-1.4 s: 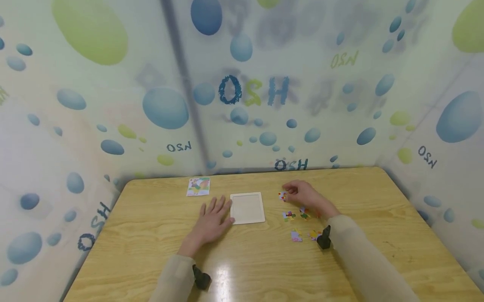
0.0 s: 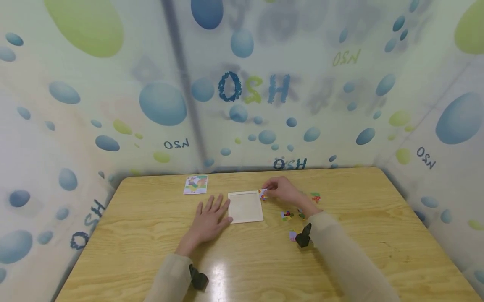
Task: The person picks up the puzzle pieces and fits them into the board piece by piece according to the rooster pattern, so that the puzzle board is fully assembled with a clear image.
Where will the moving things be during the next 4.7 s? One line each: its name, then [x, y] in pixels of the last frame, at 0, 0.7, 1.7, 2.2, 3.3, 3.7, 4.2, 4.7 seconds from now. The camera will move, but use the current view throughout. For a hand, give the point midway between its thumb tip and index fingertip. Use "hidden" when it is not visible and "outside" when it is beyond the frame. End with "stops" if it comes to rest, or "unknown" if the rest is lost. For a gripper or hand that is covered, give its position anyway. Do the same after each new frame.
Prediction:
puzzle piece with red and yellow rooster head: [263, 194] [238, 198] stops
right hand: [259, 192] [234, 196] [231, 197] [231, 198] [253, 185] [285, 185] [298, 190] [296, 193]

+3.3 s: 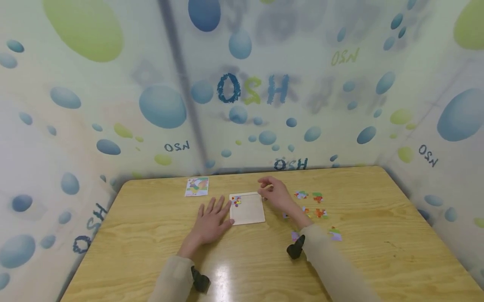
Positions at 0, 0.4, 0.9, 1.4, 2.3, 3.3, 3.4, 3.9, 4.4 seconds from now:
light blue and green puzzle piece: [301, 195] [301, 195] [301, 195] [300, 194] [286, 188] [245, 198] stops
right hand: [254, 186] [286, 185] [300, 190] [298, 193] [285, 187] [243, 197] stops

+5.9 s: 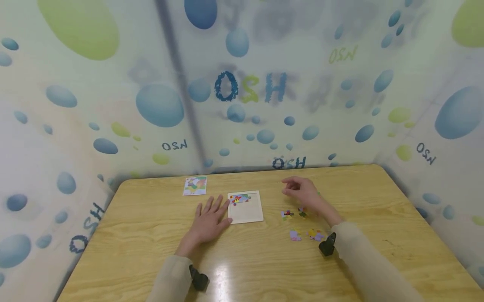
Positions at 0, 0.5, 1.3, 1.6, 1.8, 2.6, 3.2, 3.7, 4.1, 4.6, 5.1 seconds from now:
green and red-orange corner puzzle piece: [316, 196] [316, 196] [316, 195] [316, 194] [314, 192] [273, 191] [255, 196] stops
right hand: [279, 187] [312, 188] [312, 195] [311, 195] [308, 193] [268, 191] [251, 194] [249, 195] [248, 196] [248, 196] [252, 192]

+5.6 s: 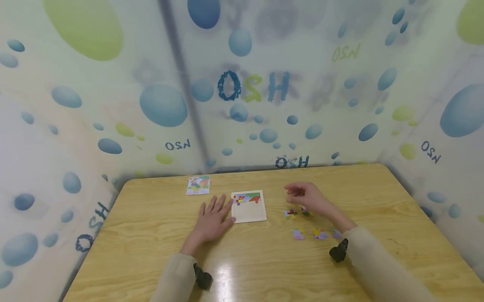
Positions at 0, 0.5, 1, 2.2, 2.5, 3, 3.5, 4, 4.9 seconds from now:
puzzle piece with purple rooster chest: [290, 213] [289, 212] [290, 211] [253, 202] [242, 205] [238, 205] stops
right hand: [282, 194] [288, 210] [288, 213] [253, 203] [243, 204] [237, 205] stops

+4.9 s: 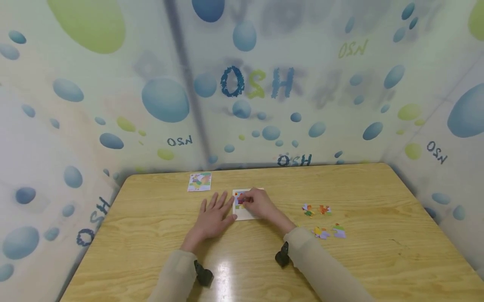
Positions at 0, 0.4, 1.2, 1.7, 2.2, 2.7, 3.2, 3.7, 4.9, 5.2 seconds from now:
puzzle piece with green and yellow wing: [307, 209] [307, 209] [307, 209] [307, 209] [307, 209] [308, 209] [308, 206] [290, 200] [248, 201] [248, 201]
right hand: [237, 202] [236, 202] [234, 204] [255, 191] [298, 195] [301, 209] [303, 206] [284, 197] [245, 198] [244, 200]

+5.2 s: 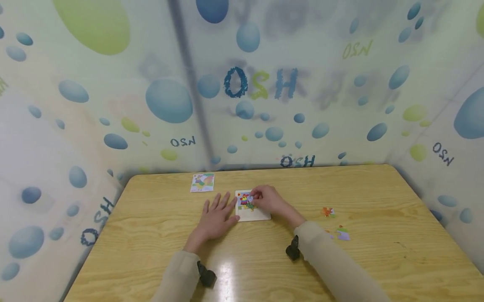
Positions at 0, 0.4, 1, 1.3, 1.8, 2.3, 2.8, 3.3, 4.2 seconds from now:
puzzle piece with orange tail feathers: [328, 211] [328, 211] [328, 211] [328, 211] [328, 211] [328, 211] [329, 212] [329, 212] [296, 202]
right hand: [247, 200] [247, 201] [247, 201] [248, 198] [278, 188] [319, 199] [328, 209] [327, 212] [294, 201]

